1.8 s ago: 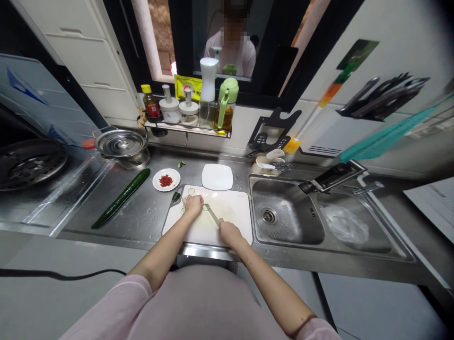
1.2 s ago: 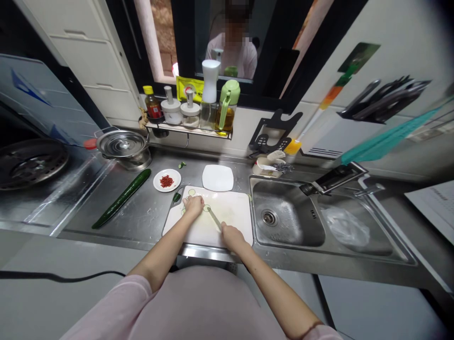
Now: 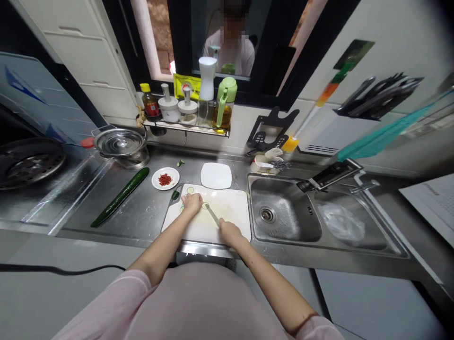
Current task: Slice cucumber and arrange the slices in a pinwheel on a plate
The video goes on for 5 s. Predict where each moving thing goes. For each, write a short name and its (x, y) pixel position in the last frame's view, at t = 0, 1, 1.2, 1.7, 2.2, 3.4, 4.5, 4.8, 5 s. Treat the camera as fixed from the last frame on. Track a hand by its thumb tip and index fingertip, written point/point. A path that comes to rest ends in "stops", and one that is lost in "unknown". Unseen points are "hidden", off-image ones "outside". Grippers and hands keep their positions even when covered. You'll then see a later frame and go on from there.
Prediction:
kitchen cleaver with black handle: (214, 217) (229, 218) (228, 218) (227, 217) (227, 216) (227, 217) (227, 217) (224, 218) (219, 220)
thin cucumber slice: (204, 206) (206, 205) (207, 206) (192, 217) (183, 211) stops
thin cucumber slice: (190, 190) (190, 190) (190, 190) (190, 190) (190, 190) (190, 188) (207, 205) stops
left hand: (201, 201)/(201, 201) (203, 203)/(205, 203) (203, 203)/(205, 203) (190, 217)/(191, 215) (180, 210)/(182, 208) (189, 187)/(190, 184) (204, 202)/(205, 201) stops
right hand: (224, 228)/(220, 224) (235, 228)/(235, 228) (234, 227)/(234, 227) (233, 227)/(233, 227) (232, 227)/(234, 228) (233, 227)/(233, 227) (232, 227)/(233, 227) (231, 228)/(231, 228) (227, 230)/(227, 230)

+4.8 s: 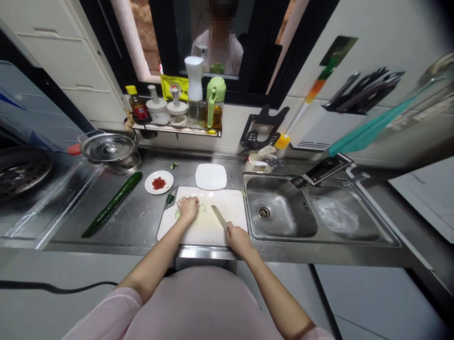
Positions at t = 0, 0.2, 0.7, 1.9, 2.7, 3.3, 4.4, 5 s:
kitchen cleaver with black handle: (221, 219) (215, 222) (213, 221) (209, 216) (210, 217) (210, 217) (213, 221) (221, 222)
right hand: (227, 229)/(228, 229) (224, 232)/(224, 231) (223, 231)/(222, 231) (221, 226)/(216, 223) (221, 227)/(217, 224) (221, 227)/(217, 225) (225, 233)/(220, 229) (227, 233)/(228, 231)

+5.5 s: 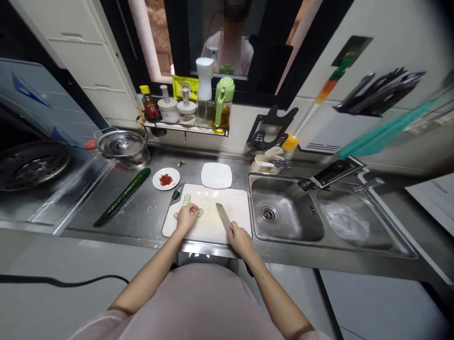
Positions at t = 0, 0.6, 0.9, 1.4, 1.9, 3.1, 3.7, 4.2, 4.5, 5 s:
kitchen cleaver with black handle: (225, 220) (222, 219) (228, 216) (243, 212) (243, 208) stops
white square plate: (216, 176) (216, 176) (216, 176) (216, 176) (216, 176) (218, 174) (217, 176) (219, 181) (218, 192) (212, 209)
thin cucumber slice: (199, 212) (183, 215) (183, 212) (183, 211) (183, 211) hidden hidden hidden hidden hidden
left hand: (197, 211)/(197, 209) (179, 214)/(181, 212) (180, 213)/(182, 210) (200, 212)/(200, 208) (198, 210)/(199, 205) (203, 180)/(201, 176) (203, 181)/(204, 179) unknown
right hand: (230, 229)/(231, 228) (230, 229)/(230, 228) (233, 224)/(234, 223) (245, 211)/(244, 212) (245, 211)/(249, 213) (234, 183)/(236, 181) (232, 183)/(232, 179) (235, 184)/(233, 184) (235, 195)/(235, 193) (230, 214)/(231, 210)

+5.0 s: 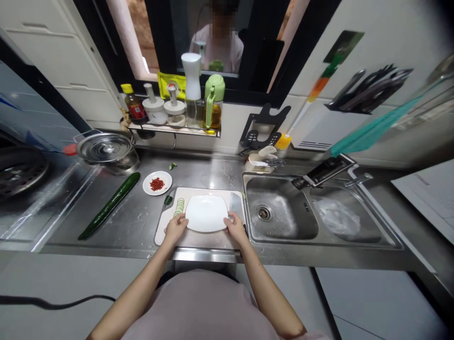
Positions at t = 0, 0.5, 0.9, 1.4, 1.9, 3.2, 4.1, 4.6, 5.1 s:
thin cucumber slice: hidden hidden hidden hidden hidden (186, 212) (197, 206) (196, 203) (200, 203)
left hand: (186, 219)/(185, 215) (187, 219)/(187, 215) (187, 220)/(187, 214) (187, 220)/(187, 214) (186, 221)/(185, 214) (185, 210)/(182, 208) (195, 202)/(196, 201) (197, 204)/(194, 196) (201, 205)/(200, 196)
right hand: (224, 218)/(225, 213) (225, 218)/(225, 213) (225, 220)/(225, 213) (225, 220)/(226, 213) (224, 220)/(226, 213) (210, 211)/(208, 209) (203, 205)/(199, 206) (202, 207)/(199, 208) (205, 207)/(204, 210)

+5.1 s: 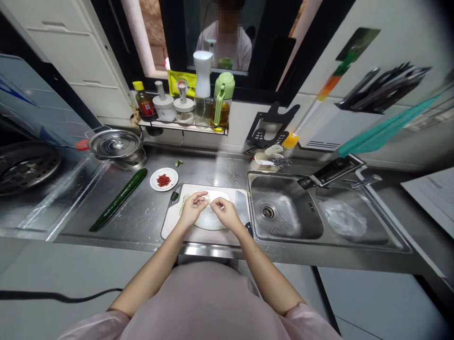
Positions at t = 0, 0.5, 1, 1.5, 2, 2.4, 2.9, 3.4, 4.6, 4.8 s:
left hand: (208, 202)/(208, 193) (209, 201)/(211, 194) (210, 196)/(213, 191) (211, 196)/(212, 194) (211, 195)/(212, 193) (211, 195)/(212, 193) (211, 195)/(212, 193) (199, 196)/(200, 193) (182, 215)/(180, 214) (182, 215)/(181, 213)
right hand: (212, 204)/(211, 206) (216, 203)/(213, 204) (215, 198)/(215, 198) (215, 201)/(215, 201) (215, 201)/(213, 200) (214, 201)/(213, 199) (215, 200)/(213, 199) (219, 204)/(218, 201) (220, 214)/(218, 212) (220, 214)/(217, 213)

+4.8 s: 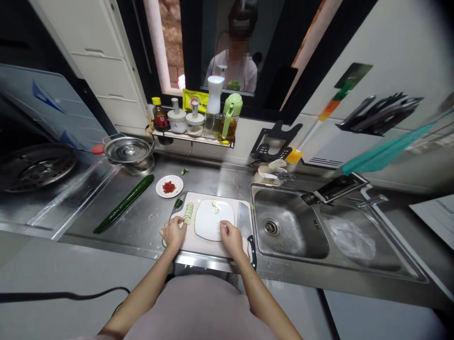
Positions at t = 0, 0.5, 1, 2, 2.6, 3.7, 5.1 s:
thin cucumber slice: (186, 222) (200, 212) (213, 207) (213, 201) (213, 206) (215, 207) (216, 209)
left hand: (184, 223)/(184, 221) (199, 210)/(198, 207) (210, 204)/(207, 201) (213, 200)/(209, 191) (213, 203)/(210, 193) (213, 206)/(211, 206) (211, 206)/(212, 205)
right hand: (222, 224)/(219, 223) (219, 216)/(217, 214) (216, 204)/(215, 206) (216, 203)/(215, 207) (216, 206)/(215, 210) (220, 204)/(218, 204) (219, 203)/(218, 203)

